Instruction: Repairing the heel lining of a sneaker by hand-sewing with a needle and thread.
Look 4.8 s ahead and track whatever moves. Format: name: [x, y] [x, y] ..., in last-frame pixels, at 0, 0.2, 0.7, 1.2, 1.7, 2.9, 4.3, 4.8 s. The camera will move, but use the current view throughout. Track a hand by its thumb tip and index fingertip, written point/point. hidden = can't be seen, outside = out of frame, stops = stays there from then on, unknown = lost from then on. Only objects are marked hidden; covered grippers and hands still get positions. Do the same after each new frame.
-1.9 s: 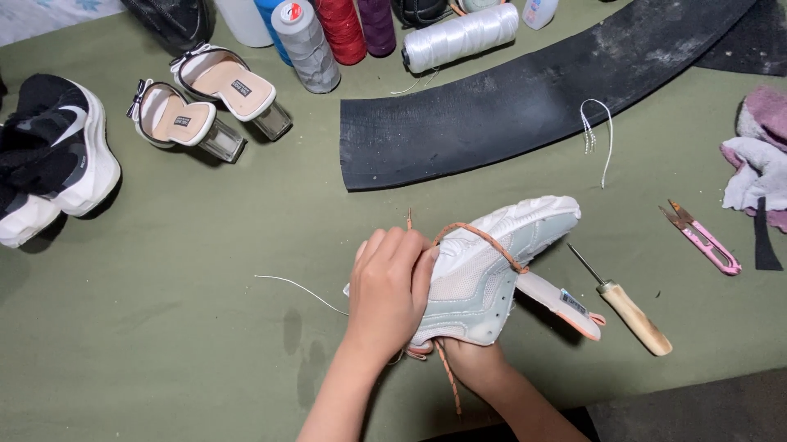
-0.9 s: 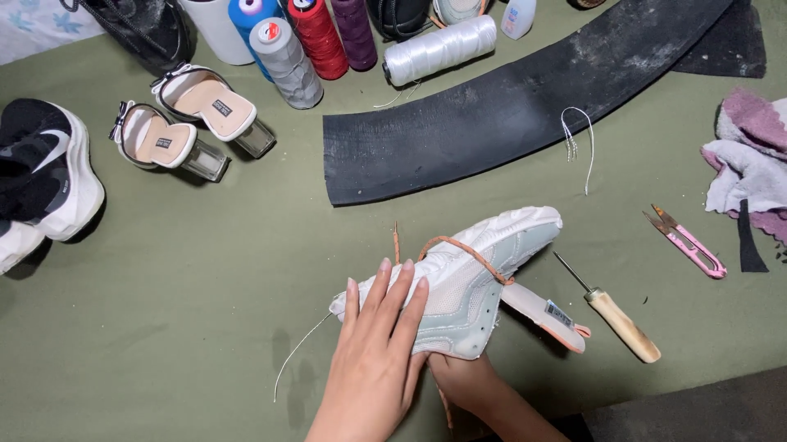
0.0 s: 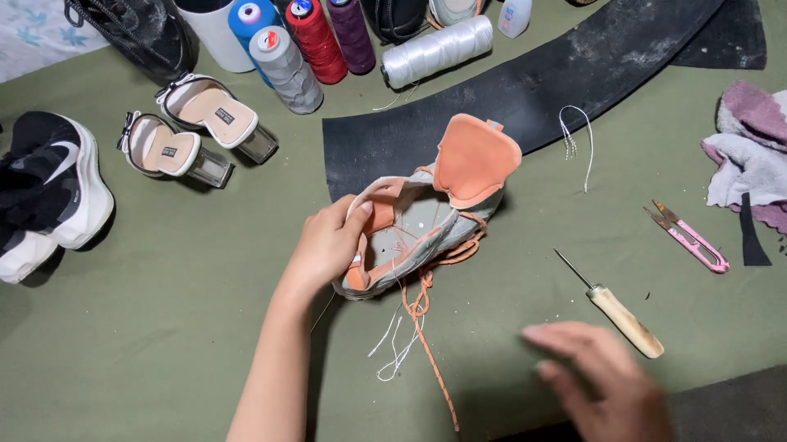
wooden-handled awl: [614, 311] [607, 303] [603, 288] [459, 223] [429, 214] [443, 227] [450, 232] [466, 250]
left hand: [362, 207]/[362, 233] [378, 215]/[360, 230] [380, 216]/[371, 215] [376, 226]/[376, 212] [377, 218]/[377, 218] [378, 216]/[367, 222] [383, 214]/[385, 216] [374, 235]/[388, 221]
right hand: [542, 369]/[529, 340] [607, 319]/[620, 283] [609, 306]/[613, 293] [474, 243]/[471, 219] [438, 223]/[440, 220] [456, 234]/[455, 233] [463, 242]/[459, 237] [477, 263]/[468, 251]

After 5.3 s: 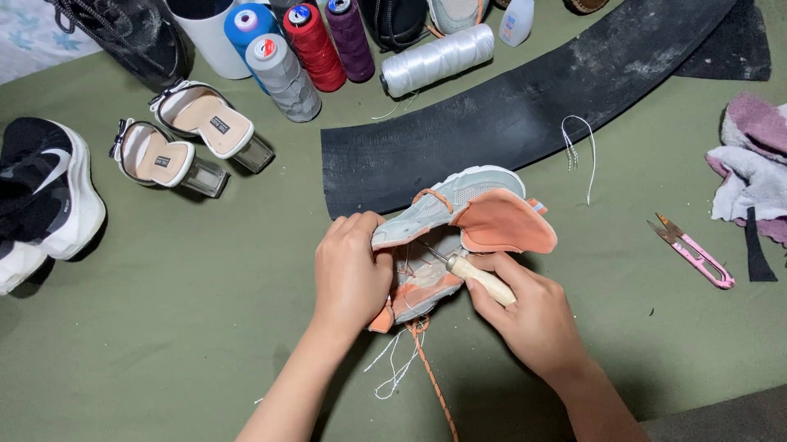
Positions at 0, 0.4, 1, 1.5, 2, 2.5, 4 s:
wooden-handled awl: [469, 271] [469, 272] [472, 274] [473, 276] [473, 277] [471, 277] [487, 288]
right hand: [477, 285]/[470, 271] [478, 286]/[471, 272] [479, 290]/[475, 276] [480, 291]/[474, 279] [480, 292]/[475, 278] [480, 294]/[475, 279] [500, 305]/[496, 287]

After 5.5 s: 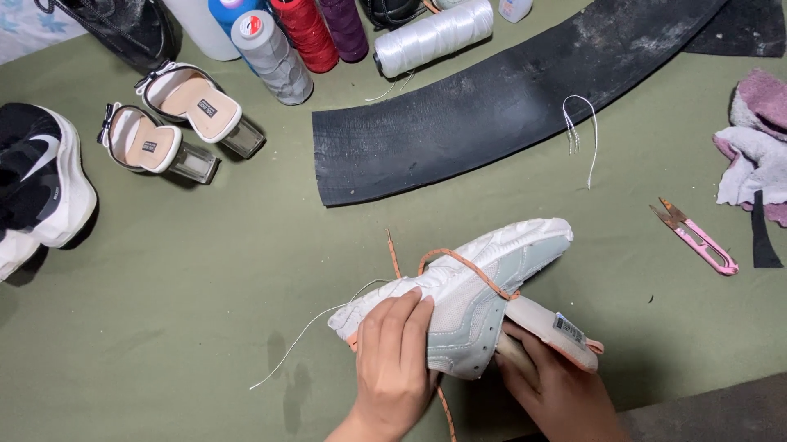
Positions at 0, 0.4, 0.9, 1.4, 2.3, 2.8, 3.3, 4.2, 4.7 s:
grey and orange sneaker: [455, 297] [446, 244] [417, 234] [412, 234] stops
wooden-handled awl: [509, 350] [480, 305] [463, 258] [466, 244] [440, 234] [439, 223] [439, 230] [437, 252] [437, 256]
left hand: [423, 331]/[425, 299] [375, 262]/[397, 235] [381, 215]/[381, 228] [384, 213]/[385, 224] [386, 213]/[382, 224] [386, 212]/[381, 224] [384, 213]/[387, 223] [382, 215]/[384, 228] [377, 216]/[384, 227]
right hand: [500, 366]/[506, 325] [485, 325]/[478, 284] [470, 277]/[466, 238] [479, 256]/[470, 238] [444, 243]/[441, 233] [441, 234]/[437, 228] [445, 242]/[439, 227] [440, 266]/[436, 246] [442, 269]/[434, 249]

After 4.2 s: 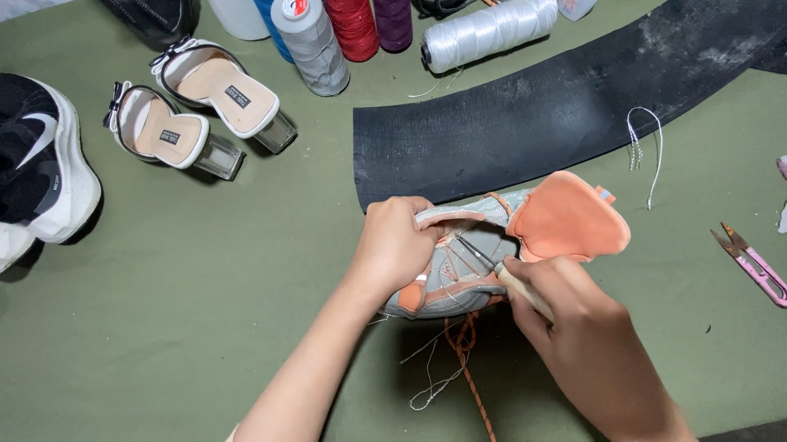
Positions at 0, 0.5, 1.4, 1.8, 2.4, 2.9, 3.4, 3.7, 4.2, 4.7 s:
grey and orange sneaker: [467, 253] [467, 254] [469, 251] [468, 252] [462, 246] [464, 244] [468, 247] [469, 246] [486, 268] [530, 395]
wooden-handled awl: [510, 279] [507, 281] [498, 279] [494, 278] [496, 274] [492, 283] [498, 288] [497, 288] [527, 314] [745, 344]
left hand: [434, 227]/[437, 242] [430, 228]/[438, 241] [432, 226]/[442, 233] [436, 225]/[423, 242] [403, 236]/[416, 238] [405, 239]/[416, 237] [414, 234]/[423, 225] [412, 234]/[423, 224] [415, 268]/[434, 253] [500, 362]/[501, 366]
right hand: [514, 294]/[509, 271] [513, 296]/[504, 274] [504, 294]/[498, 267] [503, 279]/[505, 283] [499, 283]/[511, 296] [463, 292]/[479, 277] [494, 306]/[485, 283] [493, 303]/[489, 290] [535, 340]/[528, 316] [724, 351]/[691, 349]

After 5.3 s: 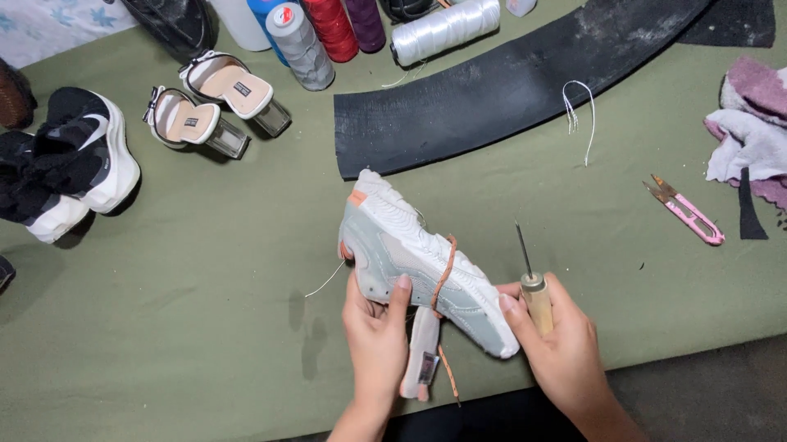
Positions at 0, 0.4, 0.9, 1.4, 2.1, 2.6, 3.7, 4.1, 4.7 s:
grey and orange sneaker: [421, 264] [390, 205] [349, 235] [378, 240] [383, 228] [382, 204] [401, 225] stops
wooden-handled awl: [535, 292] [496, 231] [436, 262] [671, 292] [520, 316] [466, 302] stops
white sewing thread: [327, 281] [327, 281] [393, 264] [532, 291] [512, 275] stops
left hand: [405, 280]/[395, 261] [343, 238]/[358, 215] [333, 233]/[334, 194] [390, 274]/[397, 282] [379, 263]/[383, 259] [373, 229]/[387, 202] [394, 236]/[369, 253] [395, 236]/[387, 250] [396, 237]/[391, 248]
right hand: [509, 298]/[503, 304] [458, 245]/[469, 252] [408, 280]/[409, 275] [626, 308]/[646, 313] [513, 322]/[502, 303] [464, 308]/[450, 284] stops

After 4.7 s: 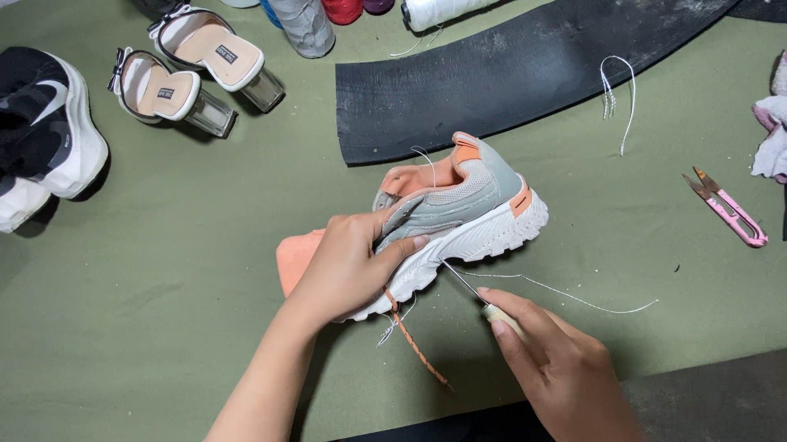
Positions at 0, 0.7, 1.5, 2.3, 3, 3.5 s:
wooden-handled awl: [497, 317] [498, 317] [495, 319] [493, 325] [491, 326] [496, 336]
left hand: [418, 239]/[411, 250] [422, 241]/[424, 244] [426, 243]/[435, 239] [431, 251]/[433, 254] [432, 253]/[434, 255] [428, 254]/[422, 264]
right hand: [500, 328]/[483, 297] [502, 329]/[484, 297] [500, 333]/[486, 300] [499, 336]/[485, 306] [498, 338]/[484, 306] [507, 351]/[488, 320]

